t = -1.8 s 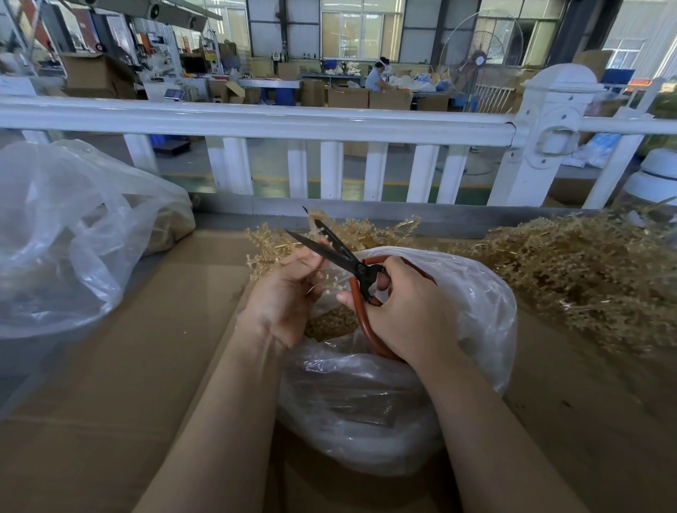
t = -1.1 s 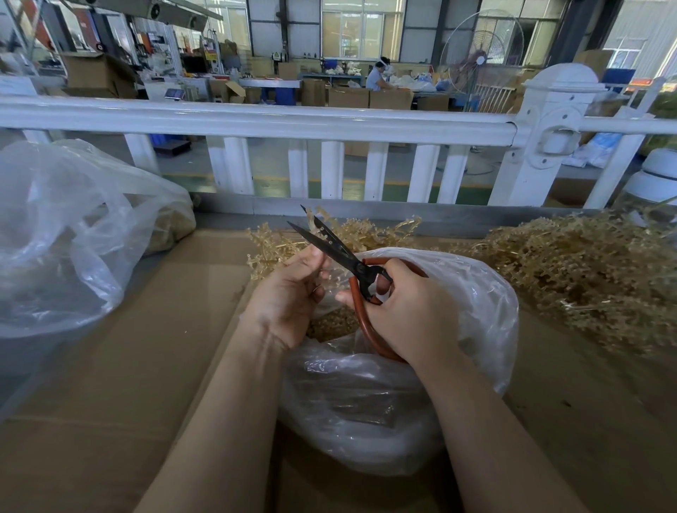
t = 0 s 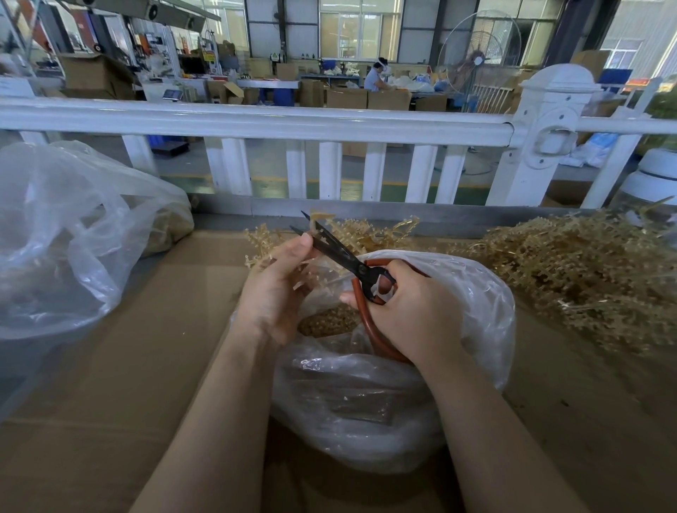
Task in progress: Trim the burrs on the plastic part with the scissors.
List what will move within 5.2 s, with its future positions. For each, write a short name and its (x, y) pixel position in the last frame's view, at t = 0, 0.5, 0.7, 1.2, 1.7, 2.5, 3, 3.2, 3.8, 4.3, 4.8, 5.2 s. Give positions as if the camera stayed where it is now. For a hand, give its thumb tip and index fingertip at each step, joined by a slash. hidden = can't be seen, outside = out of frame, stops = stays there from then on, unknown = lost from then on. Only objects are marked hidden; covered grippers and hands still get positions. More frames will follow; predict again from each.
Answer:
left hand: (314, 241)/(322, 239) (311, 250)/(311, 252) (307, 248)/(308, 253) (316, 247)/(321, 259) (315, 257)/(312, 253) (319, 252)/(319, 252) (318, 251)/(318, 253) (318, 252)/(319, 247) (326, 253)/(327, 256) (326, 253)/(325, 256) (324, 252)/(324, 256) (325, 253)/(327, 252)
right hand: (340, 288)/(369, 281) (338, 298)/(356, 281) (338, 296)/(357, 281) (339, 293)/(358, 276) (349, 288)/(366, 280) (346, 283)/(363, 282) (346, 285)/(365, 286) (349, 285)/(365, 281) stops

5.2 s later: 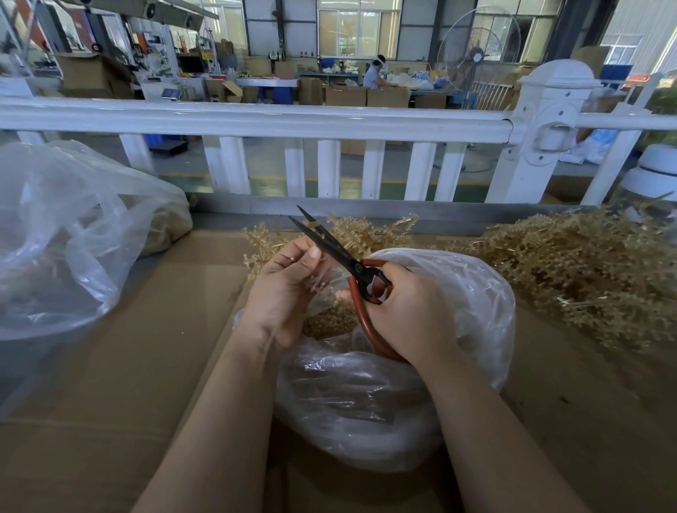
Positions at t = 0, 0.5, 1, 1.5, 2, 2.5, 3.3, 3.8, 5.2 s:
red-handled scissors: (361, 273) (358, 279) (389, 255) (404, 239) (409, 236) (396, 242) (367, 273) stops
amber plastic sprue: (319, 259) (305, 257) (333, 260) (360, 246) (361, 246) (320, 236) (302, 230) (304, 230) (307, 233)
left hand: (324, 252)/(326, 250) (302, 249)/(303, 244) (323, 253)/(324, 251) (342, 248)/(346, 247) (356, 272)/(362, 271) (326, 248)/(325, 249) (313, 247)/(312, 244) (317, 251)/(318, 243) (321, 255)/(326, 249)
right hand: (350, 280)/(363, 280) (340, 290)/(360, 286) (363, 260)/(365, 274) (372, 262)/(372, 263) (378, 256)/(378, 258) (364, 255)/(373, 265) (340, 296)/(364, 276) stops

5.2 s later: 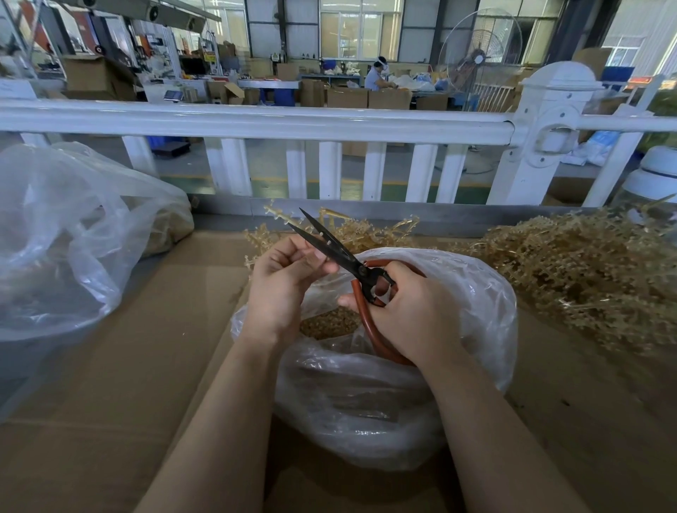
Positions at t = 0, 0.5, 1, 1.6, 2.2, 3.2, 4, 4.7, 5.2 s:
amber plastic sprue: (308, 235) (307, 235) (310, 238) (315, 237) (320, 238) (330, 247) (330, 246) (331, 247) (336, 253)
left hand: (322, 257)/(327, 251) (321, 257)/(324, 251) (320, 265)/(326, 257) (306, 235)/(308, 242) (316, 250)/(320, 248) (333, 261)/(334, 262) (331, 261)/(337, 255) (334, 261)/(330, 256) (340, 264)/(335, 255)

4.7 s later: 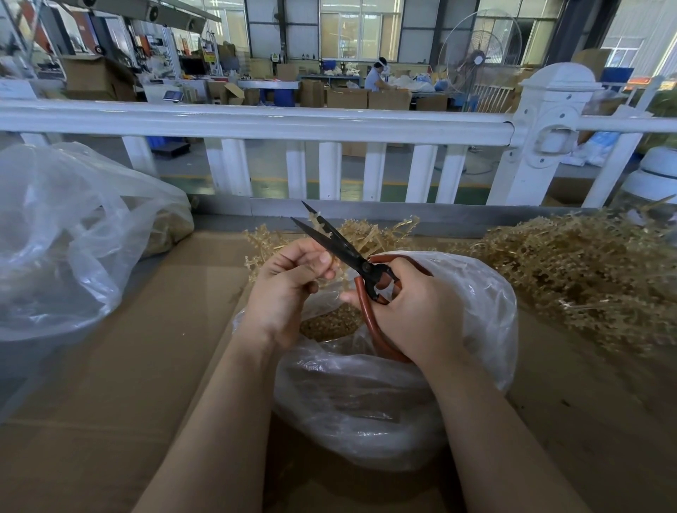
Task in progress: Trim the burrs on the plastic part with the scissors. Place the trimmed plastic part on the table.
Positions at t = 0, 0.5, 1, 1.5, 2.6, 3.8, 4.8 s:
red-handled scissors: (368, 271) (369, 270) (364, 274) (368, 272) (372, 271) (409, 245) (402, 251)
amber plastic sprue: (331, 248) (334, 254) (326, 258) (328, 252) (329, 251) (161, 265) (170, 264)
left hand: (334, 261)/(330, 257) (339, 264)/(334, 256) (312, 247)/(320, 242) (319, 251)/(323, 243) (313, 249)/(319, 240) (152, 256)/(93, 269) (288, 291)/(284, 285)
right hand: (345, 285)/(368, 276) (347, 284)/(368, 281) (341, 293)/(358, 278) (353, 283)/(374, 280) (361, 278)/(372, 279) (398, 253)/(401, 246) (388, 259)/(392, 257)

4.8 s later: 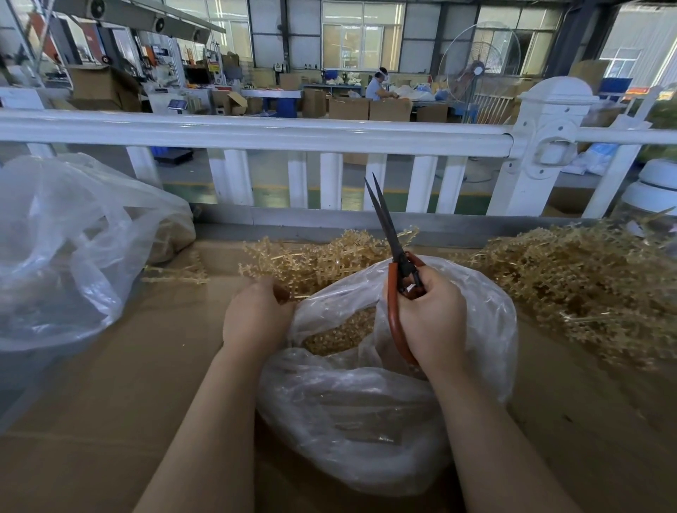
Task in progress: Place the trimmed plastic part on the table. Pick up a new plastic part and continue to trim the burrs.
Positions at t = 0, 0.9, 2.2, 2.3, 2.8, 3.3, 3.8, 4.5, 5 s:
red-handled scissors: (402, 262) (406, 260) (445, 250) (447, 249) (448, 249) (414, 253) (423, 253) (435, 247) (436, 243)
amber plastic sprue: (288, 288) (258, 228) (332, 260) (321, 251) (397, 285) (341, 257) (379, 283) (352, 272) (366, 271)
left hand: (289, 301)/(284, 294) (244, 229)/(235, 229) (300, 263)/(287, 256) (277, 257)/(263, 259) (306, 246)/(289, 238) (325, 250)/(305, 253) (348, 276)/(336, 271) (303, 234)/(313, 238) (361, 296)/(363, 285)
right hand: (389, 270)/(393, 268) (387, 270)/(390, 273) (403, 265)/(400, 263) (402, 265)/(402, 261) (407, 263)/(401, 261) (386, 266)/(372, 273) (399, 255)/(370, 267) (386, 272)/(384, 262) (393, 266)/(383, 256)

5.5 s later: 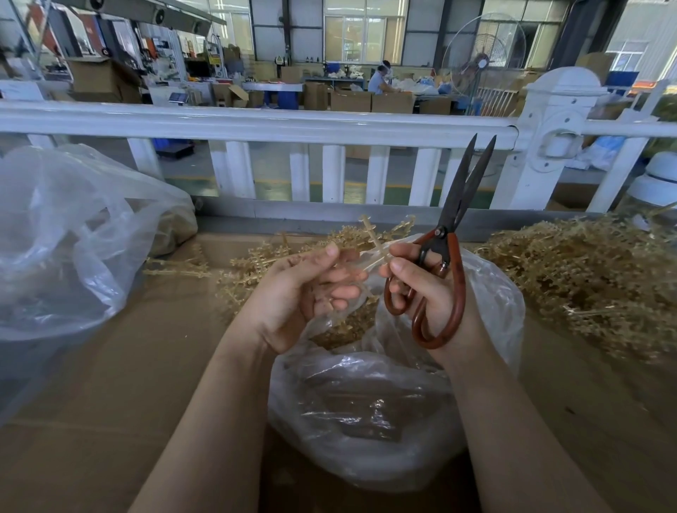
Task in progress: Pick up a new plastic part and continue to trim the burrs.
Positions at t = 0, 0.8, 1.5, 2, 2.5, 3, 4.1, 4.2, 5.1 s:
red-handled scissors: (441, 235) (451, 234) (450, 236) (450, 237) (400, 252) (388, 260) (439, 241) (440, 241) (414, 238)
amber plastic sprue: (365, 254) (239, 220) (175, 267) (175, 285) (175, 310) stops
amber plastic sprue: hidden hidden hidden hidden (257, 269) (240, 232) (352, 234) (352, 234) (352, 251)
left hand: (339, 250)/(361, 259) (240, 231)/(243, 220) (179, 265)/(172, 266) (222, 283)/(175, 274) (274, 289)/(266, 290) (230, 252)/(235, 270) (335, 243)/(347, 253) (331, 245)/(345, 254) (378, 279)/(374, 275)
right hand: (393, 265)/(389, 252) (401, 260)/(397, 248) (401, 261)/(395, 252) (403, 262)/(396, 252) (371, 274)/(371, 279) (362, 284)/(364, 279) (402, 256)/(388, 261) (403, 251)/(390, 260) (372, 265)/(377, 257)

